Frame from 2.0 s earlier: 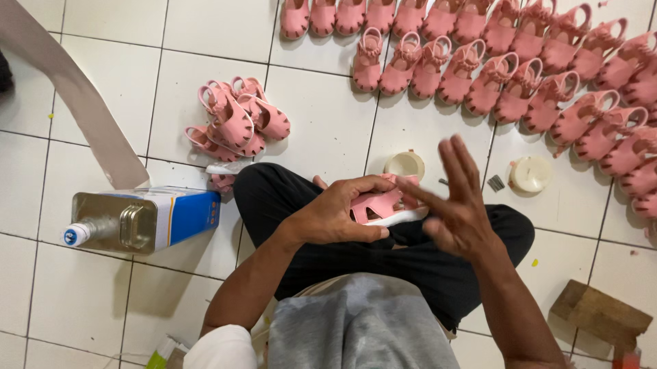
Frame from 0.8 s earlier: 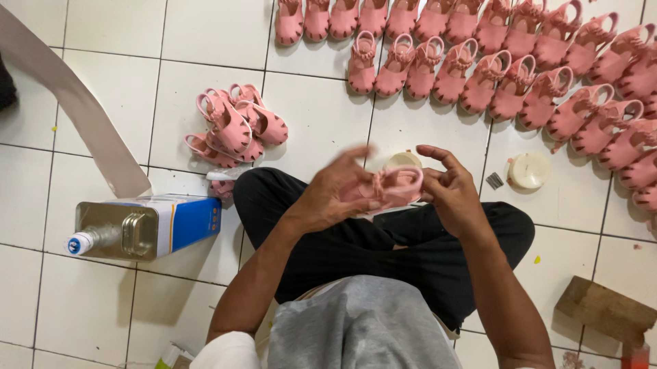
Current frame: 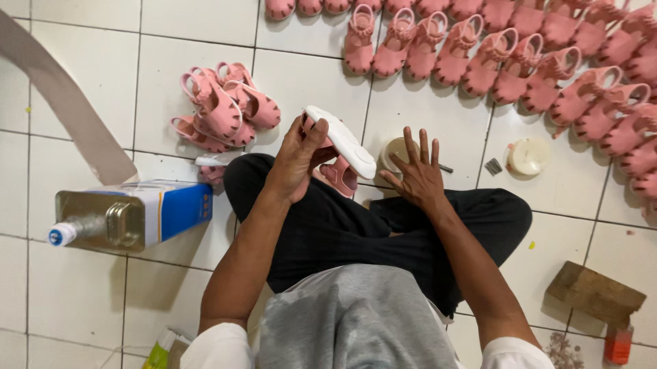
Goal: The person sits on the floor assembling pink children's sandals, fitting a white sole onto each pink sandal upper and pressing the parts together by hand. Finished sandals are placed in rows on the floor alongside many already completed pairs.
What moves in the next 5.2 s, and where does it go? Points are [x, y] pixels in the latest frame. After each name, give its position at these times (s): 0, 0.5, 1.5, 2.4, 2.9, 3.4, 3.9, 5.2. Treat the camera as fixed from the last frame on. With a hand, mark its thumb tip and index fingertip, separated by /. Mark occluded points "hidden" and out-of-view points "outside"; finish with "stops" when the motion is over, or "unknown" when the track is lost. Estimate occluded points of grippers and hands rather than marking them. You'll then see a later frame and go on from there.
pink sandal with white sole: [338, 150] [341, 146] [364, 158] [347, 150] [362, 153] [366, 161] [351, 150] [361, 168]
left hand: [319, 122]/[327, 117] [323, 117]/[336, 116] [343, 128]/[349, 122] [320, 120]/[335, 114] [333, 123]/[342, 117] [342, 128]/[348, 123] [327, 122]/[338, 117] [346, 130]/[346, 128]
right hand: [377, 173]/[388, 152] [400, 188]/[400, 179] [381, 197]/[375, 184] [394, 171]/[402, 168] [387, 204]/[376, 179] [386, 197]/[381, 189] [400, 186]/[404, 169] [396, 201]/[380, 183]

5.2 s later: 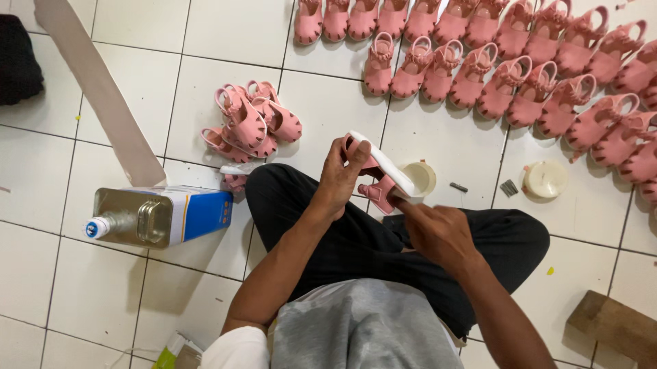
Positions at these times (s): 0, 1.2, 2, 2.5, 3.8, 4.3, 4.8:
pink sandal with white sole: [379, 171] [393, 180] [274, 19] [274, 8] [277, 28] stops
pink sandal with white sole: [242, 117] [242, 117] [242, 117] [242, 117] [517, 167] [548, 170] [548, 166]
left hand: [364, 144]/[363, 143] [388, 214]/[378, 159] [300, 34]/[247, 21] [294, 30]/[274, 19] [340, 315]/[384, 294] outside/[490, 354] outside/[498, 357]
right hand: [410, 216]/[395, 196] [431, 164]/[444, 141] [452, 191]/[479, 172] [430, 190]/[462, 170] [518, 177]/[553, 151] [551, 184]/[583, 148] [553, 184]/[586, 140]

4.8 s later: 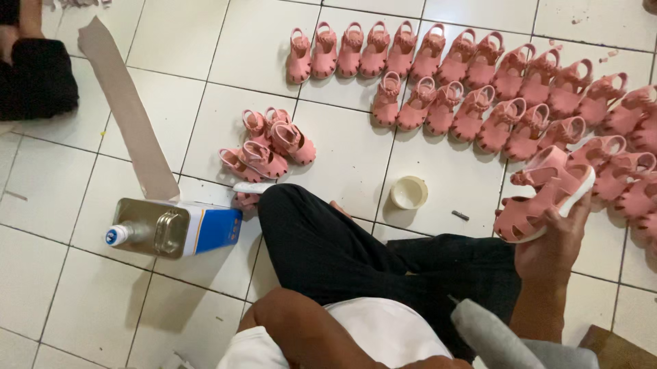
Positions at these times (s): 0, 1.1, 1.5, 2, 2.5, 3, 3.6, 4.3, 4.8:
pink sandal with white sole: [544, 196] [488, 182] [487, 184] [450, 191] [375, 201] [382, 206] [395, 233] [399, 239] [395, 239]
left hand: outside [524, 310]/[587, 302] outside [441, 234]/[432, 188] [376, 229]/[376, 194] [380, 234]/[384, 188] [393, 263]/[413, 214] [388, 270]/[412, 221] [392, 255]/[403, 235]
right hand: [550, 214]/[578, 175] [507, 196]/[530, 147] [496, 201]/[528, 160] [448, 212]/[498, 171] [394, 215]/[405, 185] [410, 214]/[418, 207] [442, 262]/[419, 215] [459, 260]/[427, 215] [441, 213]/[468, 174]

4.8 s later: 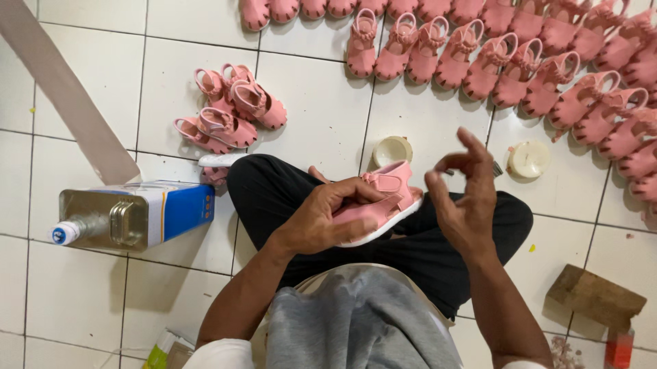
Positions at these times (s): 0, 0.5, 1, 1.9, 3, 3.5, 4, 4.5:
pink sandal with white sole: [378, 204] [372, 190] [370, 187] [372, 163] [332, 143] [346, 159] [351, 164] [355, 165]
left hand: [374, 227]/[385, 203] [376, 205]/[371, 199] [367, 206]/[361, 200] [330, 145]/[343, 134] [296, 119]/[325, 120] [319, 143]/[336, 119] [330, 147]/[342, 126] [341, 149]/[346, 128]
right hand: [425, 175]/[454, 130] [403, 182]/[427, 140] [394, 189]/[414, 143] [402, 171]/[443, 126] [387, 177]/[398, 172] [389, 210]/[379, 196] [379, 208]/[373, 199] [377, 208]/[374, 200]

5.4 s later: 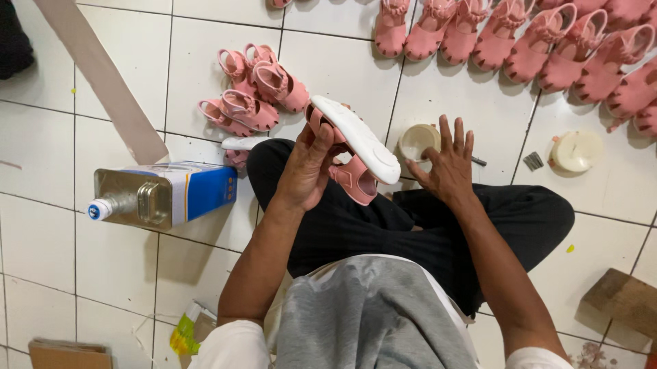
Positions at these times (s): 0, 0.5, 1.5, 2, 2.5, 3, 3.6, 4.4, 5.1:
pink sandal with white sole: [352, 148] [374, 154] [380, 151] [402, 163] [418, 165] [357, 65] [363, 28] [356, 23] [356, 23]
pink sandal with white sole: [281, 87] [281, 87] [281, 87] [281, 87] [281, 87] [281, 87] [281, 87] [347, 106] [400, 170]
left hand: [322, 129]/[343, 108] [351, 132]/[363, 123] [361, 130]/[372, 129] [376, 174]/[371, 149] [407, 214]/[403, 169] [383, 78]/[336, 54] [373, 56]/[342, 18] [323, 93]/[326, 98] [393, 153]/[390, 130]
right hand: [405, 162]/[423, 156] [408, 201]/[396, 180] [420, 205]/[415, 186] [435, 154]/[459, 125] [457, 146]/[470, 121] [483, 139]/[503, 116] [482, 156]/[504, 136] [453, 155]/[476, 118] [436, 160]/[472, 108]

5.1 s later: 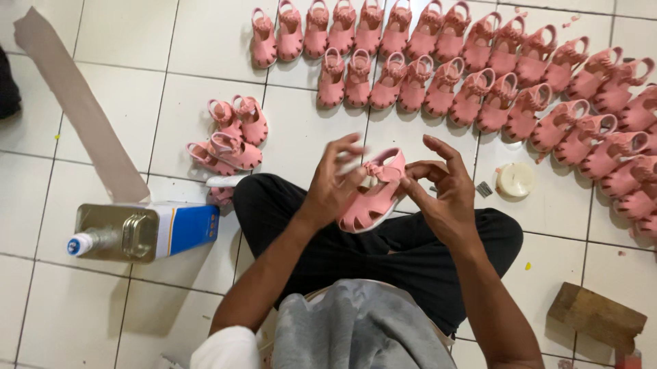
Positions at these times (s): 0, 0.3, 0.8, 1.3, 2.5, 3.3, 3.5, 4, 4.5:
pink sandal with white sole: [374, 193] [378, 188] [366, 189] [358, 178] [381, 214] [378, 210] [371, 200] [374, 201] [369, 192]
left hand: [366, 178]/[362, 160] [387, 226]/[383, 179] [371, 223]/[370, 184] [359, 209]/[360, 166] [371, 250]/[393, 202] [375, 254]/[386, 208] [374, 243]/[380, 205] [374, 215]/[367, 216] [343, 188]/[354, 180]
right hand: [403, 184]/[427, 141] [405, 173]/[423, 141] [395, 187]/[401, 161] [382, 196]/[390, 184] [442, 244]/[414, 193] [422, 199]/[440, 163] [411, 207]/[430, 165] [398, 211]/[422, 164] [417, 187]/[431, 152]

